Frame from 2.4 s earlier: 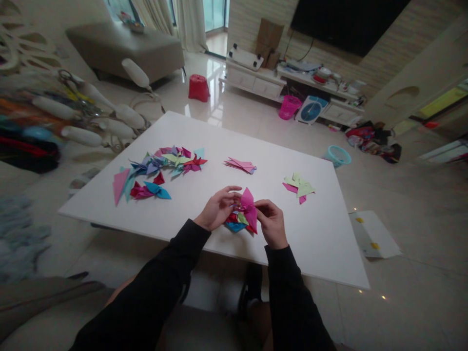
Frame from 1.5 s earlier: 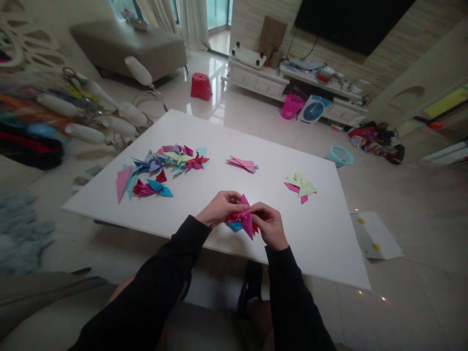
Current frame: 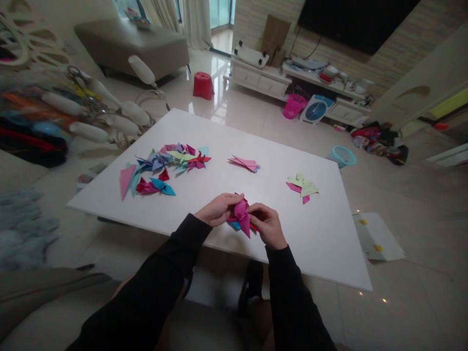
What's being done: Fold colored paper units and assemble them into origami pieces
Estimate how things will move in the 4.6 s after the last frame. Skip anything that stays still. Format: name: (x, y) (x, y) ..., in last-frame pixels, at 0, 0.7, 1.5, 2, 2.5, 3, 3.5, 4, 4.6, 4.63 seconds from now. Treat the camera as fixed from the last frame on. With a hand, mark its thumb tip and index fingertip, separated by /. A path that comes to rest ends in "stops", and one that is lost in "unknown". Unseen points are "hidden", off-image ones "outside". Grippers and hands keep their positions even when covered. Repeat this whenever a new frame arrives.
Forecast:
pink paper crane: (242, 215) (261, 195) (257, 197) (259, 199) (256, 194) (252, 196) (256, 203) (259, 206) (310, 228) (310, 228)
left hand: (248, 196)/(245, 204) (249, 196)/(247, 197) (258, 206)/(246, 200) (261, 213)/(249, 201) (257, 203)/(254, 197) (252, 203)/(252, 199) (257, 209)/(255, 204) (256, 207)/(253, 201) (246, 205)/(246, 200) (246, 205)/(246, 200)
right hand: (246, 215)/(246, 214) (264, 202)/(263, 202) (259, 201)/(260, 203) (262, 201)/(263, 202) (257, 202)/(258, 201) (268, 204)/(267, 203) (282, 203)/(276, 203) (264, 207)/(264, 208) (314, 230)/(314, 231) (314, 230)/(314, 231)

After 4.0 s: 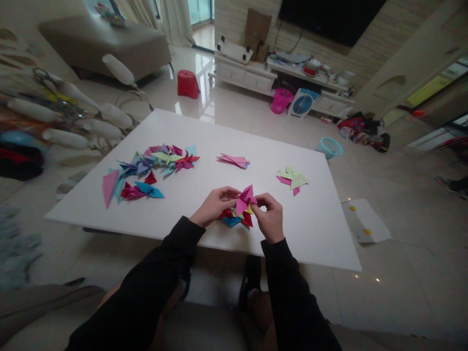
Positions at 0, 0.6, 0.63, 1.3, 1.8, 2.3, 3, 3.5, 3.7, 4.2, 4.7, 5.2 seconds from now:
pink paper crane: (245, 200) (301, 218) stops
bright blue paper crane: (150, 191) (150, 191) (150, 191) (150, 191) (150, 191) (143, 191) (239, 204) (245, 201) stops
left hand: (244, 202)/(242, 197) (235, 201)/(235, 196) (234, 201)/(235, 196) (232, 200)/(233, 197) (192, 190)/(182, 187) (176, 191)/(166, 190) (236, 204)/(233, 200) (244, 207)/(244, 198) (244, 207)/(247, 196) (240, 207)/(246, 197) (244, 207)/(245, 199) (244, 207)/(245, 199)
right hand: (253, 201)/(252, 202) (305, 219)/(305, 221) (305, 220)/(305, 221) (298, 210)/(301, 203) (252, 204)/(251, 202) (256, 204)/(255, 204) (247, 205)/(246, 203) (250, 203)/(246, 203) (250, 203)/(246, 202) (249, 208)/(242, 197) (247, 205)/(244, 201) (247, 205)/(244, 203)

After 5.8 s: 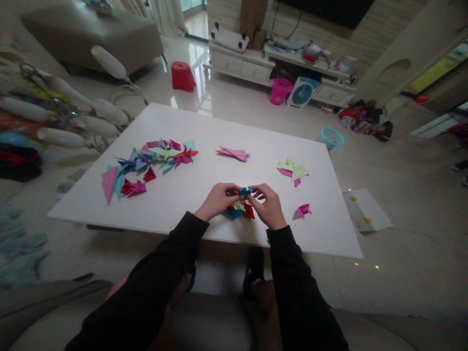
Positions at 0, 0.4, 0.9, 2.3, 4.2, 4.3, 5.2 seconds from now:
bright blue paper crane: (245, 192) (245, 191) (245, 191) (294, 207) (298, 212) stops
magenta paper crane: (134, 187) (134, 187) (134, 187) (134, 187) hidden (188, 176) (246, 185)
left hand: (244, 198)/(245, 194) (245, 200)/(244, 189) (239, 197)/(243, 192) (236, 194)/(238, 192) (188, 179)/(185, 178) (195, 178)/(195, 177) (238, 188)/(242, 189)
right hand: (248, 195)/(247, 192) (251, 194)/(247, 195) (251, 193)/(249, 195) (301, 207)/(301, 208) (261, 197)/(258, 198) (259, 197)/(257, 198) (252, 186)/(253, 187)

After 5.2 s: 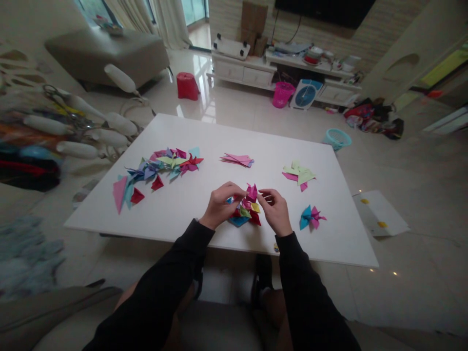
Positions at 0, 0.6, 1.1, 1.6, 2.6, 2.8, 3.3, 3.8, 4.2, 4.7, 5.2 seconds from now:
magenta paper crane: (252, 194) (254, 196) (252, 198) (249, 198) (246, 201) (252, 202) (250, 200) (252, 200) (250, 201) (250, 200) (277, 209)
left hand: (243, 196)/(248, 197) (242, 194)/(245, 189) (251, 203)/(249, 189) (253, 207)/(251, 196) (250, 209)/(250, 196) (246, 200)/(244, 186) (249, 203)/(250, 201) (250, 203)/(251, 202) (249, 202)/(251, 202) (249, 205)/(251, 197) (245, 203)/(245, 194)
right hand: (258, 194)/(258, 194) (256, 196)/(257, 200) (255, 199)/(253, 199) (254, 202)/(252, 201) (254, 201)/(251, 203) (258, 199)/(256, 201) (251, 202)/(252, 197) (247, 203)/(251, 205) (249, 202)/(251, 198) (257, 199)/(256, 201) (285, 209)/(283, 211)

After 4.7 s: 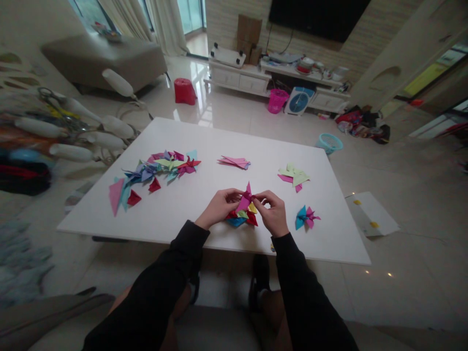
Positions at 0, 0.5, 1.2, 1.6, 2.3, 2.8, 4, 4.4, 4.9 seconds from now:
magenta paper crane: (246, 199) (272, 209) (309, 227) stops
pale teal paper crane: (173, 175) (173, 175) (173, 175) (173, 175) (173, 175) (173, 175) hidden (204, 173) (248, 199)
left hand: (246, 205)/(248, 197) (242, 203)/(242, 194) (242, 204)/(244, 200) (242, 204)/(244, 201) (243, 205)/(244, 204) (221, 198)/(223, 194) unknown
right hand: (254, 198)/(253, 200) (280, 209)/(279, 211) (314, 233)/(315, 234) (318, 232)/(320, 235) (316, 231)/(322, 228) (270, 215)/(271, 211) (249, 212)/(250, 214) (247, 210)/(248, 213) (253, 198)/(253, 200)

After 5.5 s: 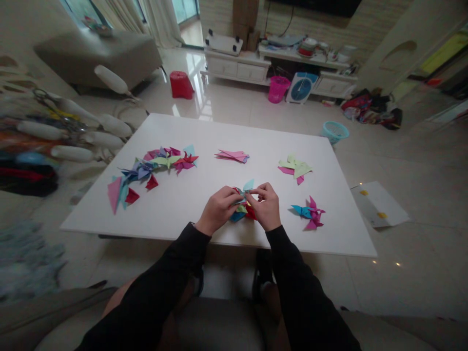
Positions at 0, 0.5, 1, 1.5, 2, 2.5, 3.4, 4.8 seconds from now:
pale teal paper crane: (246, 191) (241, 191) (241, 192) (240, 192) (240, 190) (239, 189) (236, 190) (242, 199)
left hand: (239, 202)/(244, 200) (232, 196)/(238, 198) (236, 196)/(238, 195) (235, 196)/(237, 196) (235, 195)/(237, 195) (235, 196)/(237, 196) (232, 193)/(234, 193) (233, 196)/(238, 191)
right hand: (247, 193)/(246, 195) (253, 194)/(249, 177) (249, 194)/(245, 195) (247, 195)/(244, 196) (245, 195)/(242, 197) (247, 195)/(242, 194) (240, 197)/(237, 192) (249, 195)/(250, 195)

